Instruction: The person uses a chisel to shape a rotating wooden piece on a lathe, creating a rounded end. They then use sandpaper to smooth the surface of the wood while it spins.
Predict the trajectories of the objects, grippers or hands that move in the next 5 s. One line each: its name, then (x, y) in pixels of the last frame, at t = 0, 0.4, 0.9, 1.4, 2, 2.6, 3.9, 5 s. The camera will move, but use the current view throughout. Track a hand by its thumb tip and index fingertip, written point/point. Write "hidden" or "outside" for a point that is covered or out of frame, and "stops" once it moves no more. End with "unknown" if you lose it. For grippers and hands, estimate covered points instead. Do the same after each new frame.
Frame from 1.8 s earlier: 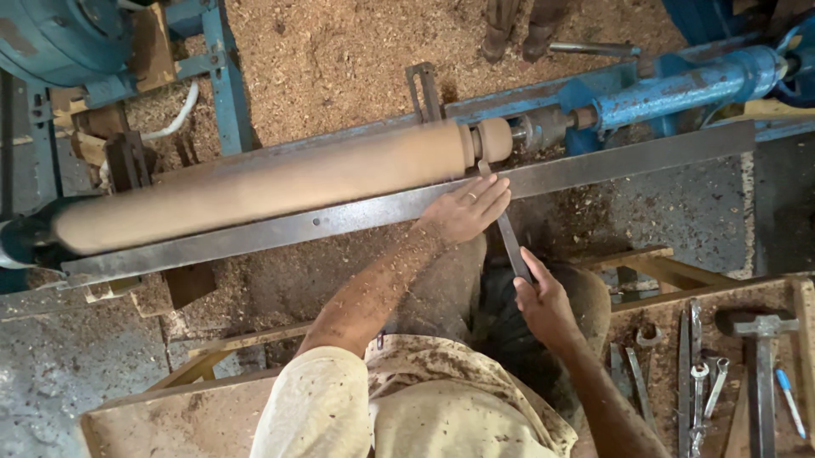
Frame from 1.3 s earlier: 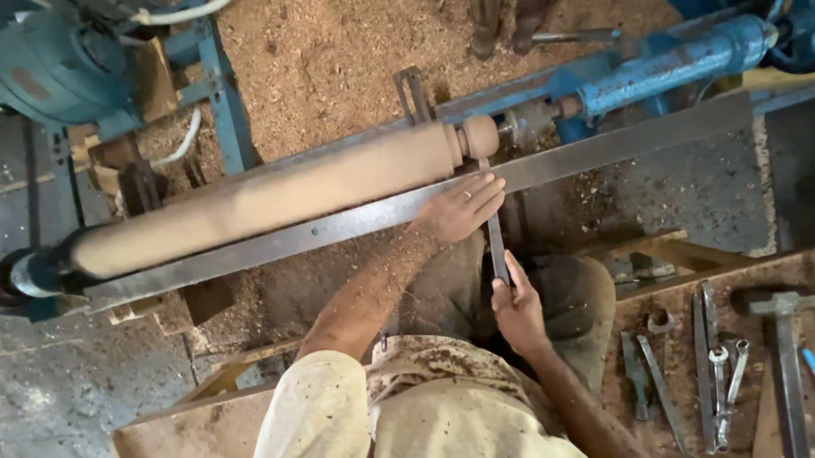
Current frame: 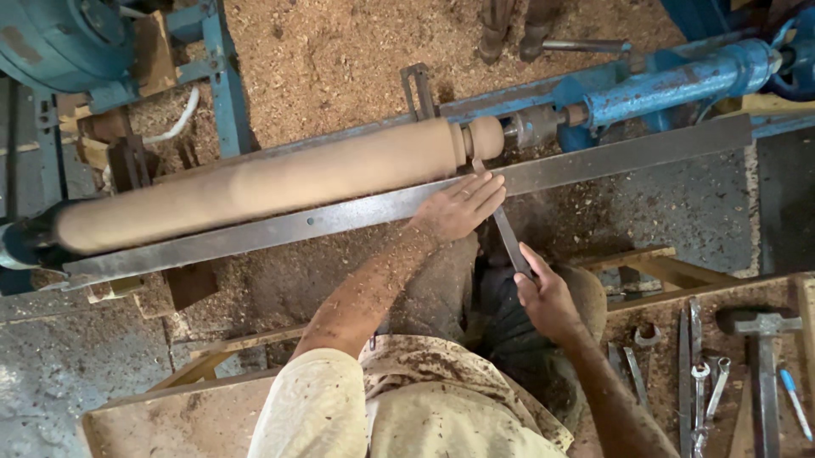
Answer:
long flat dark steel chisel: (506, 232) (506, 229) (495, 239) (507, 233) (504, 234) (562, 251) hidden hidden
narrow shiny steel chisel: (639, 387) (639, 387) (639, 387) (639, 387) (639, 387) (639, 387) (639, 387) (512, 235)
left hand: (480, 215)/(500, 190) (482, 212)/(500, 188) (483, 215)/(498, 197) (487, 216)/(504, 193) (490, 213)/(508, 191) (514, 247)/(535, 214) (482, 415)/(495, 381) (481, 233)/(507, 207)
right hand: (517, 279)/(520, 246) (516, 278)/(519, 245) (495, 290)/(504, 259) (521, 284)/(523, 253) (506, 286)/(512, 255) (558, 310)/(572, 283) (630, 427)/(646, 422) (522, 267)/(517, 238)

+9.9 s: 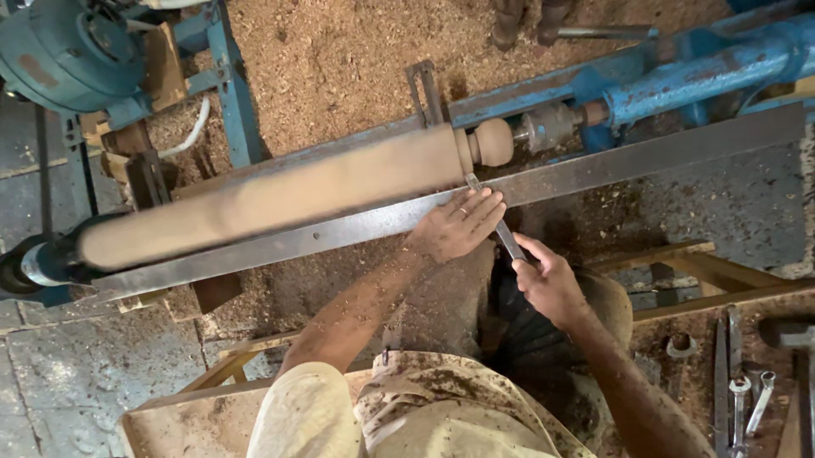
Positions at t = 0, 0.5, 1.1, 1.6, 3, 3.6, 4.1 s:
narrow shiny steel chisel: (508, 240) (515, 234) (567, 270) (517, 292) (496, 270) (495, 269) (497, 275)
left hand: (487, 227)/(500, 206) (479, 230)/(503, 204) (558, 276)/(553, 256) (498, 350)/(492, 346) (476, 230)/(489, 208) stops
right hand: (514, 267)/(512, 238) (527, 262)/(520, 235) (585, 297)/(583, 259) (516, 290)/(511, 271) (504, 310)/(508, 279) (501, 307)/(504, 277) (501, 306)/(503, 275)

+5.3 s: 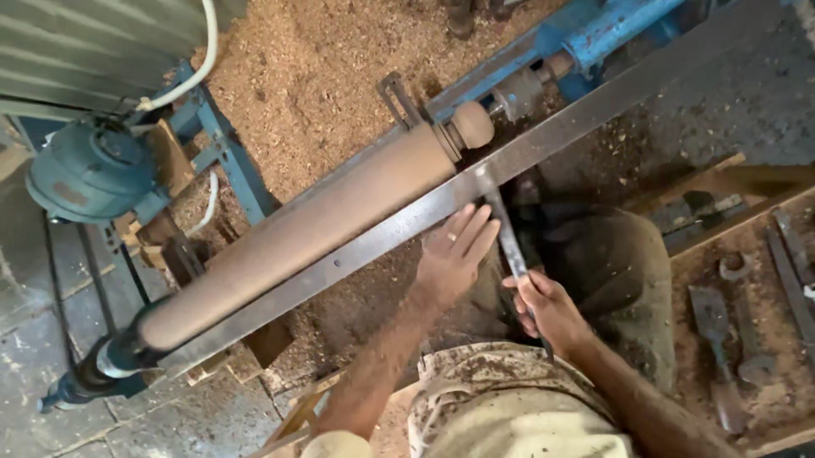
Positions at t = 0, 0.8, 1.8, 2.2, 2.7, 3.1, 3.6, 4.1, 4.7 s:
narrow shiny steel chisel: (514, 258) (495, 246) (497, 248) (492, 244) (493, 244) (490, 246) (489, 245) (487, 245) (507, 241)
left hand: (475, 250)/(495, 221) (485, 218)/(493, 193) (485, 220)/(497, 194) (491, 216)/(503, 189) (494, 213)/(507, 183) (493, 214)/(506, 184) (493, 213)/(505, 184) (490, 213)/(504, 183) (501, 205)/(511, 180)
right hand: (522, 283)/(508, 288) (495, 275)/(499, 246) (488, 274)/(485, 260) (487, 261)/(493, 233) (486, 261)/(495, 234) (481, 263)/(491, 235) (480, 262)/(490, 233) (481, 260)/(489, 234) (504, 252)/(507, 231)

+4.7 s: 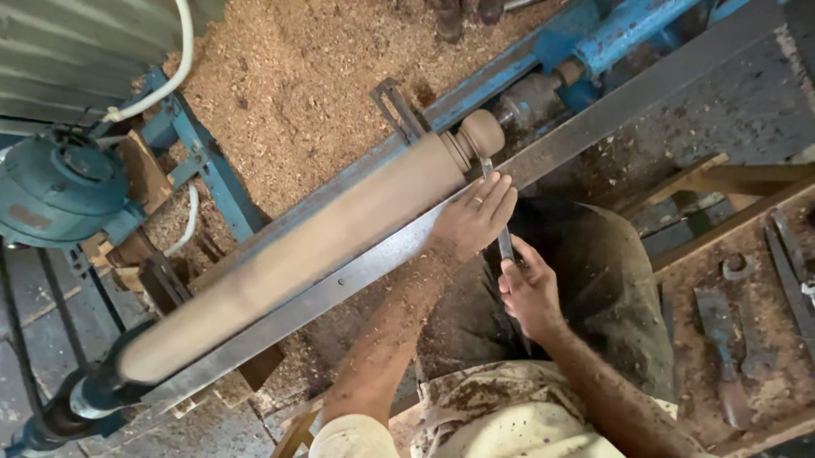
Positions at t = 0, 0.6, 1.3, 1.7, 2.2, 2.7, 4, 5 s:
narrow shiny steel chisel: (507, 251) (527, 237) (548, 226) (557, 216) (565, 203) (596, 167) (596, 130) (593, 135)
left hand: (501, 214)/(511, 189) (502, 217)/(519, 187) (504, 215)/(526, 183) (508, 215)/(535, 183) (509, 211)/(538, 177) (547, 181)/(568, 140) (556, 166)/(568, 121) (558, 168)/(566, 124)
right hand: (504, 262)/(505, 239) (532, 257)/(527, 232) (556, 247)/(545, 218) (571, 239)/(555, 210) (579, 223)/(561, 197) (614, 183)/(601, 164) (616, 143)/(592, 128) (612, 147)/(588, 131)

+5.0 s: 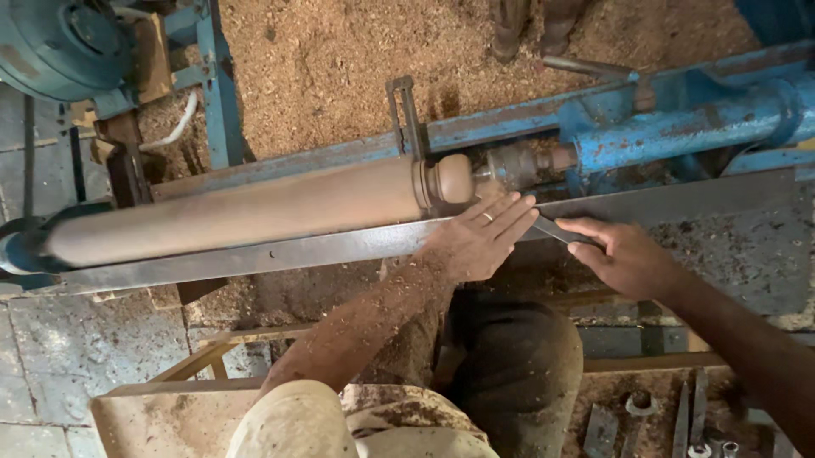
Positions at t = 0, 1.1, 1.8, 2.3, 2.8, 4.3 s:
narrow shiny steel chisel: (556, 230) (543, 250) (517, 269) (498, 282) (486, 288) (488, 285)
left hand: (509, 247)/(532, 211) (510, 252)/(520, 218) (500, 251)/(504, 228) (487, 256)/(494, 236) (481, 260)/(489, 244) (484, 262)/(495, 239)
right hand: (570, 249)/(560, 222) (559, 276)/(553, 245) (522, 288)/(528, 257) (496, 295)/(508, 267) (482, 303)/(497, 277) (483, 301)/(497, 275)

